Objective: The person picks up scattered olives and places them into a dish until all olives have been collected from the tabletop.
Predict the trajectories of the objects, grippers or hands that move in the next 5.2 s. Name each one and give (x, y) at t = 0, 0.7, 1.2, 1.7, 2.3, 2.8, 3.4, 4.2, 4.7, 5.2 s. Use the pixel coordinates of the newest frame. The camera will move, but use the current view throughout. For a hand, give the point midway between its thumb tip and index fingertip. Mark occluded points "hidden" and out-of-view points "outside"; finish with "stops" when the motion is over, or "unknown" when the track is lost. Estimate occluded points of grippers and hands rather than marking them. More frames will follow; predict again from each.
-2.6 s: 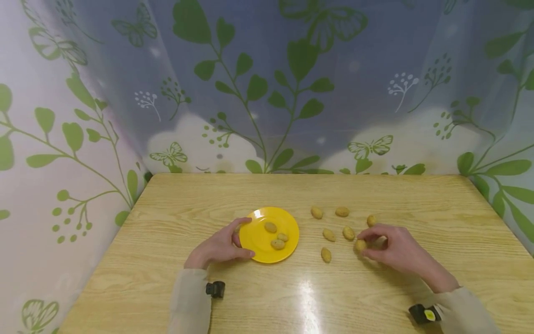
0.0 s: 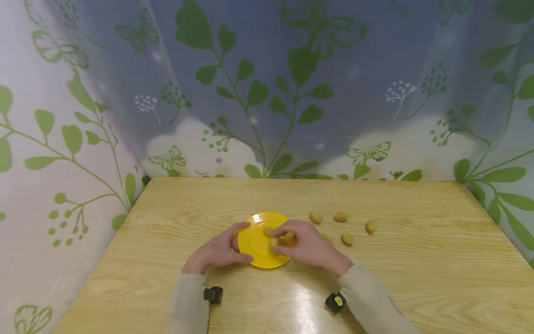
right hand: (272, 240) (266, 242) (265, 246) (268, 245) (285, 237) (306, 232) (332, 227) (347, 231) (345, 234) (342, 235)

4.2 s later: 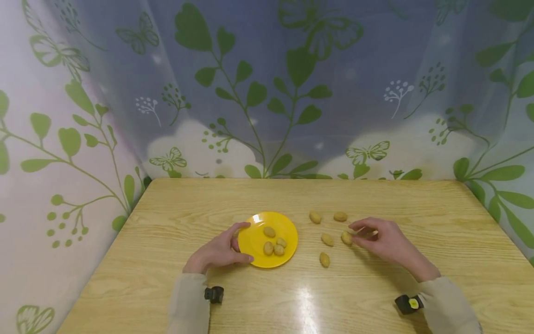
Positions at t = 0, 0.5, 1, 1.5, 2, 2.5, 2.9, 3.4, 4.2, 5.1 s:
yellow-green olive: (346, 238) (346, 238) (347, 238) (347, 238) (345, 234) (336, 231) (322, 230) (304, 231) (286, 234) (269, 237)
right hand: (347, 231) (345, 233) (342, 235) (342, 235) (341, 232) (332, 229) (319, 229) (303, 230) (285, 232) (268, 235)

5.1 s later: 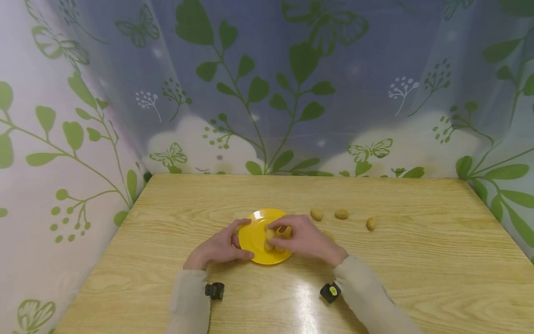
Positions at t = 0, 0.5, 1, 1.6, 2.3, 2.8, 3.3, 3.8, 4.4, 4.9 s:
yellow-green olive: (270, 235) (264, 236) (261, 239) (261, 241) stops
right hand: (269, 232) (263, 234) (260, 236) (262, 239) (270, 232) (287, 228) (305, 226) (323, 224) (329, 230) (329, 232)

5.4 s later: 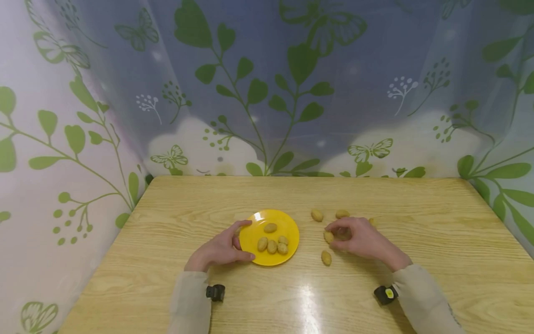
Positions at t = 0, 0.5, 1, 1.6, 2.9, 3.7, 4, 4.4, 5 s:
yellow-green olive: (329, 237) (328, 237) (329, 238) (323, 233) (292, 232) (284, 231) stops
right hand: (326, 234) (325, 235) (326, 236) (320, 231) (289, 230) (285, 229) (286, 229) (291, 228) (306, 230)

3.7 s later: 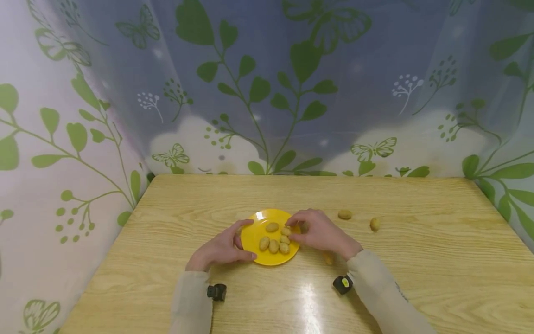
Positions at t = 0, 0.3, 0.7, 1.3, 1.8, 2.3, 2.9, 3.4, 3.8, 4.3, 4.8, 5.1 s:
yellow-green olive: (329, 258) (329, 258) (329, 258) (329, 258) (329, 258) (329, 258) (329, 258) (329, 258) (329, 257) (330, 255) (326, 244) (317, 238)
right hand: (286, 229) (288, 229) (293, 228) (308, 230) (320, 236) (329, 244) (328, 253) (325, 254) (324, 255) (326, 253) (323, 242) (314, 237)

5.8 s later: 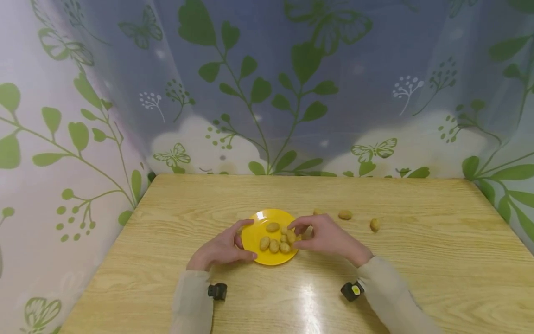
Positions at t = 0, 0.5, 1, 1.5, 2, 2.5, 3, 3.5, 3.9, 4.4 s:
yellow-green olive: (291, 237) (283, 238) (272, 229) (267, 229) (273, 226) stops
right hand: (289, 236) (281, 237) (272, 227) (267, 227) (273, 231) (277, 227) (291, 220) (313, 215) (333, 212) (356, 213)

